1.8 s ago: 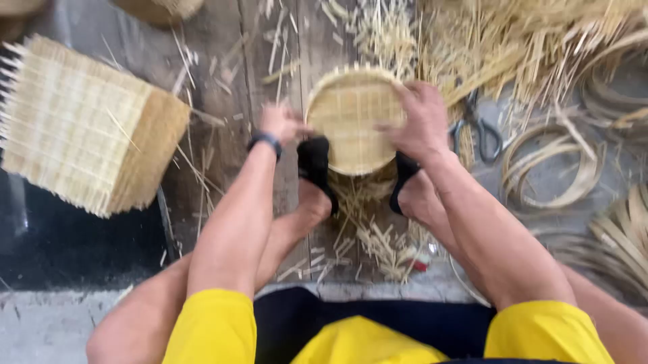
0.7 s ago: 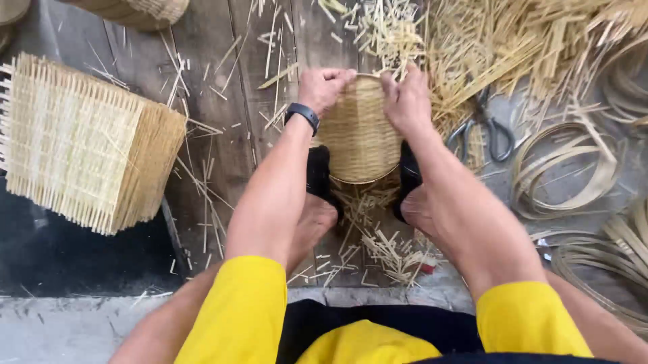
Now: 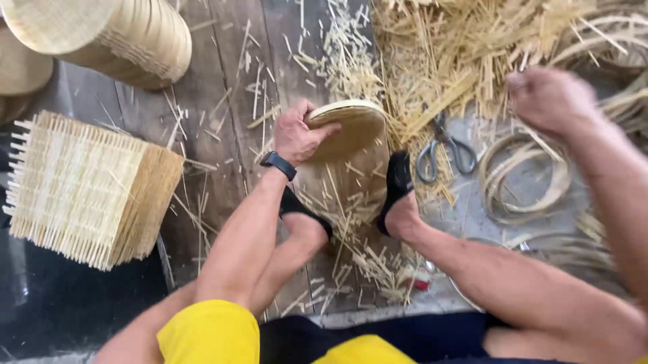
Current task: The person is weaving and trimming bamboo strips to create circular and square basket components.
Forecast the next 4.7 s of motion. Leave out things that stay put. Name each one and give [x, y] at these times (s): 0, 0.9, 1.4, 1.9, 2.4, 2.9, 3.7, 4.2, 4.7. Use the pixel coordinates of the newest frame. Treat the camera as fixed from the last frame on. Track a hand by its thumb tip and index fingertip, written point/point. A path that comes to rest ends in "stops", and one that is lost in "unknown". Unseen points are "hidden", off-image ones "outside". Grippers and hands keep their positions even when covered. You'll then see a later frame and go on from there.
round woven bamboo tray: [344, 129] [343, 128] [345, 133] [349, 138] [352, 142] [355, 146] [337, 165] [331, 163] [310, 156]
wooden disc mold with block handle: hidden [344, 128] [346, 131] [352, 141] [352, 147] [355, 146] [339, 161] [333, 156] [405, 127]
left hand: [339, 131]/[320, 123] [363, 148]/[332, 105] [366, 131]/[334, 91] [376, 148]/[337, 95] [371, 134]/[342, 103] [314, 153]/[311, 150] [308, 157]/[315, 152] [284, 147]/[292, 153] [266, 168]/[277, 164]
right hand: [508, 76]/[519, 90] [430, 187]/[426, 194] [431, 166]/[432, 173] [434, 169]/[442, 153] [399, 130]/[410, 122] [391, 139]/[392, 136] [337, 176]/[367, 123] [326, 175]/[346, 127] [410, 142]/[419, 107]

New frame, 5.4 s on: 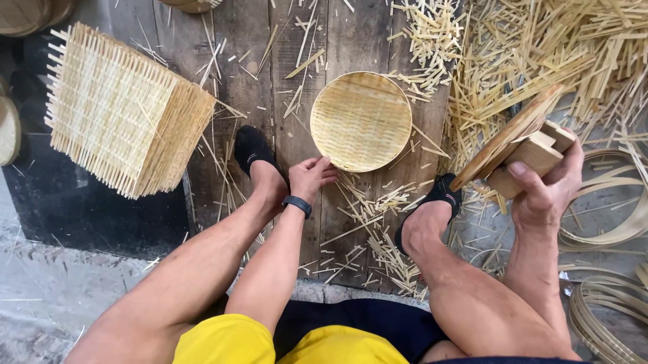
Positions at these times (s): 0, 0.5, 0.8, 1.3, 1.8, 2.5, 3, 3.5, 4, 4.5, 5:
round woven bamboo tray: [360, 121] [361, 108] outside outside outside [371, 119] [367, 125] [369, 125] [371, 128] stops
wooden disc mold with block handle: [518, 145] [507, 149] [503, 151] [491, 159] [494, 163] [514, 170] stops
left hand: [327, 158]/[326, 157] [324, 162]/[340, 145] [226, 22]/[231, 8] outside [212, 11]/outside [339, 177]/[353, 158] [321, 108]/[313, 106] [318, 108]/[317, 114] [318, 111]/[319, 115] stops
right hand: [521, 169]/[559, 129] [507, 172]/[545, 132] [504, 170]/[541, 138] [488, 177]/[529, 142] [488, 181]/[535, 151] [424, 141]/[431, 130] [415, 142]/[417, 134] [417, 143]/[420, 134] stops

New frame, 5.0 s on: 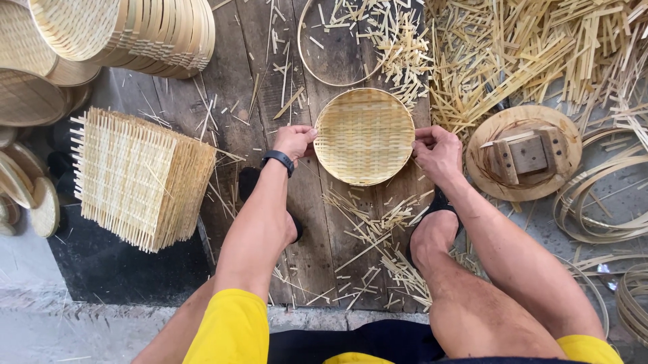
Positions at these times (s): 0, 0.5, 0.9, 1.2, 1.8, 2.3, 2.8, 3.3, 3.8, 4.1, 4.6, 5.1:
round woven bamboo tray: [364, 136] [365, 136] [367, 136] [367, 136] [369, 137] [372, 139] [367, 167] [350, 166] [344, 168] stops
thin bamboo hoop: [342, 39] [342, 39] [342, 39] [342, 39] [342, 39] [342, 39] [342, 39] [342, 39] [337, 63] [344, 107] [374, 157] [381, 168]
left hand: [316, 130]/[317, 131] [315, 130]/[317, 136] [316, 130]/[314, 128] [317, 130]/[317, 127] [317, 132]/[320, 132] [322, 133]/[320, 130] [330, 171]/[324, 159] [333, 149]/[333, 139] [263, 67]/[263, 59] [276, 81]/[272, 66] [297, 60]/[311, 109] [327, 64]/[343, 105]
right hand: [415, 142]/[417, 135] [416, 142]/[417, 134] [417, 141]/[419, 133] [417, 142]/[418, 134] [418, 143]/[418, 135] [421, 144]/[422, 136] [428, 157]/[427, 150] [403, 89]/[412, 83] [383, 71]/[387, 59] [315, 81]/[301, 23] [311, 119]/[307, 105] [341, 107]/[351, 107]

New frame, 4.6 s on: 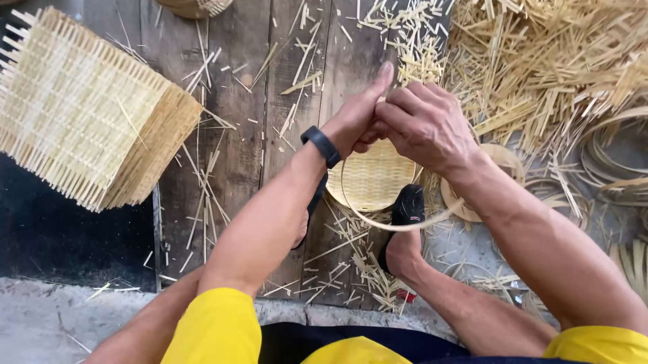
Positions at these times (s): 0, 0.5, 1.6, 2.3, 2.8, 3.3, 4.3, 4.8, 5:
round woven bamboo tray: [371, 174] [371, 174] [385, 169] [383, 176] [386, 172] [372, 175] [369, 172] [363, 173] [361, 168]
thin bamboo hoop: [402, 172] [390, 182] [373, 175] [371, 177] [376, 172] [363, 175] [364, 170] [361, 174] [360, 175]
left hand: [381, 62]/[373, 114] [388, 73]/[383, 116] [366, 132]/[369, 129] [366, 137]/[370, 132] [331, 201]/[345, 178] [336, 216]/[329, 206] [336, 212]/[334, 208] [346, 223]/[336, 210] [346, 217]/[335, 206]
right hand: [378, 125]/[381, 110] [390, 118]/[400, 122] [362, 228]/[374, 214] [360, 219]/[367, 214] [366, 219]/[363, 215] [378, 223]/[375, 218] [369, 225]/[371, 209] [371, 177]/[376, 168] [350, 132]/[353, 121]

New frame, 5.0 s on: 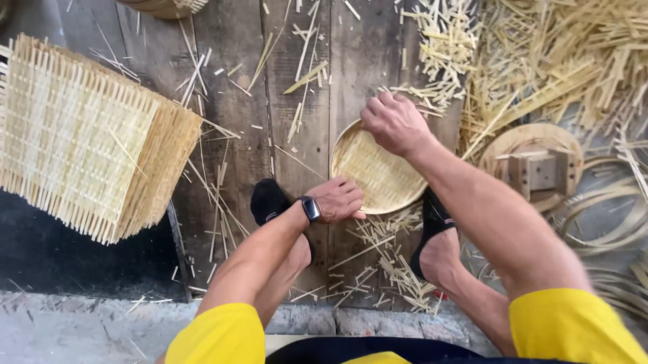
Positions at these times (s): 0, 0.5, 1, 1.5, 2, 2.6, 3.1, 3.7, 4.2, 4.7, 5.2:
round woven bamboo tray: [379, 167] [380, 169] [380, 172] [387, 167] [389, 167] [388, 178] [389, 179] [387, 173] [387, 165] [382, 160] [383, 167]
thin bamboo hoop: [379, 167] [380, 169] [380, 172] [387, 167] [389, 167] [388, 178] [389, 179] [387, 173] [387, 165] [382, 160] [383, 167]
left hand: [364, 216]/[351, 203] [363, 221]/[349, 208] [357, 211]/[353, 207] [368, 220]/[355, 209] [372, 219]/[359, 207] [371, 227]/[358, 215] [371, 227]/[359, 214] [368, 223]/[357, 210] [353, 211]/[353, 205] [352, 205]/[354, 201] [351, 211]/[351, 207]
right hand: [366, 122]/[369, 109] [370, 127]/[376, 120] [390, 128]/[410, 124] [429, 133]/[427, 129] [425, 144]/[421, 141] [418, 136]/[407, 133] [412, 136]/[409, 129] [384, 234]/[379, 223] [391, 226]/[378, 215] [380, 210]/[374, 206] [374, 226]/[371, 216]

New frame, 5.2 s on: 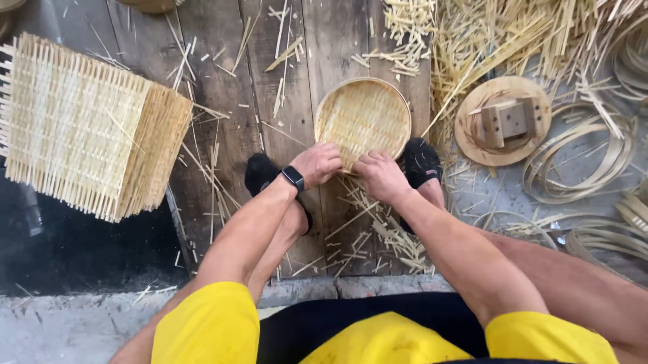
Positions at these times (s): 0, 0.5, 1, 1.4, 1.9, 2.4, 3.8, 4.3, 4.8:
left hand: [339, 172]/[338, 167] [336, 180]/[348, 168] [339, 180]/[344, 174] [340, 173]/[348, 157] [335, 167]/[348, 156] [338, 168]/[347, 157] [336, 168]/[345, 153] [339, 173]/[340, 157] [334, 149]/[320, 150]
right hand: [361, 183]/[357, 174] [365, 187]/[358, 174] [363, 183]/[359, 177] [357, 181]/[354, 173] [359, 176]/[356, 170] [361, 175]/[356, 169] [366, 179]/[366, 170] [365, 182]/[369, 167] [349, 167]/[361, 160]

